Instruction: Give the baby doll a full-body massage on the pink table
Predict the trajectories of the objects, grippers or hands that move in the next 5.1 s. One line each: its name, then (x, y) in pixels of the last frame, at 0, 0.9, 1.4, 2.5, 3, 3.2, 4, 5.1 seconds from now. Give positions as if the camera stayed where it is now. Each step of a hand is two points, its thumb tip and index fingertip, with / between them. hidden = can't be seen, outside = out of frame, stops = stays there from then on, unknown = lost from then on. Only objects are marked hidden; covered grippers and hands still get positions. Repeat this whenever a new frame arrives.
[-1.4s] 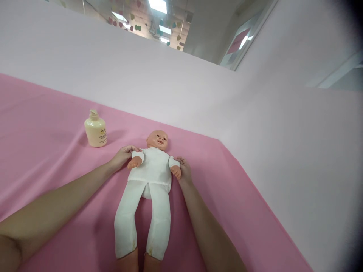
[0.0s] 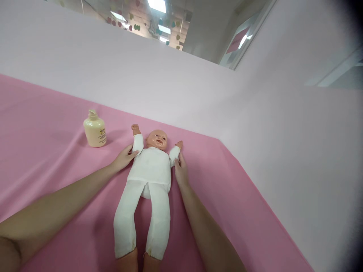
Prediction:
left hand: (140, 150)/(141, 146) (138, 151)/(137, 145) (138, 150)/(139, 147) (138, 152)/(139, 149) (138, 156)/(137, 151) (138, 155)/(139, 150) (136, 152)/(135, 141) (139, 152)/(138, 147)
right hand: (175, 158)/(179, 149) (174, 159)/(174, 151) (174, 160)/(173, 152) (173, 160)/(175, 151) (174, 163)/(178, 162) unknown

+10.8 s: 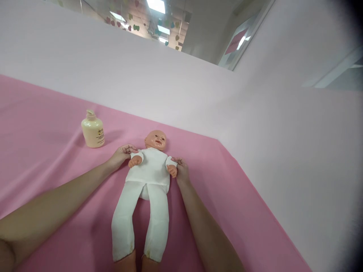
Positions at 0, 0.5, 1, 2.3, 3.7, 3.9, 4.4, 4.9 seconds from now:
left hand: (135, 157)/(134, 150) (137, 154)/(137, 147) (137, 150)/(135, 146) (137, 153)/(137, 144) stops
right hand: (172, 163)/(176, 161) (174, 159)/(174, 156) (175, 158)/(175, 155) (173, 160)/(174, 153) (174, 160)/(179, 153) (174, 160)/(177, 153) stops

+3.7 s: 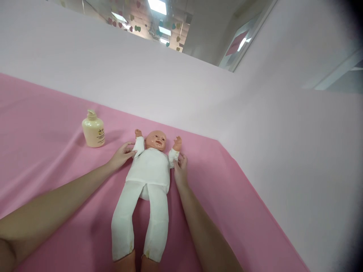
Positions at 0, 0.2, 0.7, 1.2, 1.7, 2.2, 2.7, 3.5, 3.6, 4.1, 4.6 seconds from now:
right hand: (174, 160)/(179, 153) (174, 160)/(177, 154) (173, 160)/(174, 154) (173, 161)/(174, 154) (173, 162)/(175, 155) (174, 163)/(177, 162) (174, 161)/(173, 159) (174, 159)/(173, 157) (173, 160)/(172, 157) (174, 163)/(173, 160) (174, 161)/(177, 154)

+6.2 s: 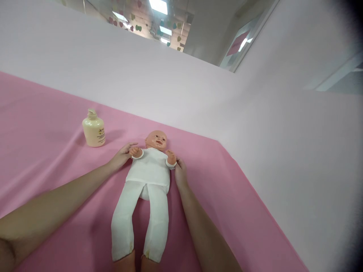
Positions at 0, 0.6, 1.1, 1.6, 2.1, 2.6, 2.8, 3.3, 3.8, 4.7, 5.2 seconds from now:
left hand: (136, 153)/(138, 143) (137, 149)/(140, 149) (136, 151)/(137, 145) (138, 153)/(136, 142) (137, 157)/(137, 151) (138, 150)/(137, 146) (138, 151)/(136, 145) (137, 150)/(137, 142) (137, 151)/(138, 145) (138, 154)/(138, 143) (135, 157)/(135, 153)
right hand: (173, 161)/(173, 160) (174, 161)/(174, 155) (174, 161)/(174, 155) (172, 162)/(176, 153) (173, 163)/(173, 161) (174, 160)/(176, 153) (174, 160)/(176, 153) (173, 161)/(175, 153) (172, 161)/(174, 153) (173, 161)/(177, 153) (173, 162)/(173, 161)

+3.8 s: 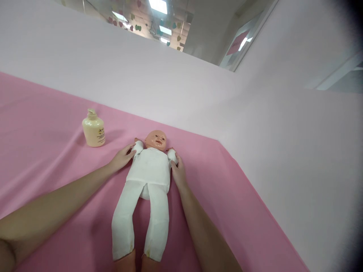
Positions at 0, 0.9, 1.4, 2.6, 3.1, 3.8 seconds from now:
left hand: (137, 151)/(138, 145) (138, 153)/(138, 143) (135, 157)/(136, 152) (137, 149)/(137, 144) (136, 150)/(133, 142) (137, 149)/(137, 144)
right hand: (172, 161)/(174, 153) (173, 161)/(177, 153) (174, 162)/(173, 161) (174, 160)/(178, 153) (173, 159)/(176, 154) (173, 160)/(174, 153)

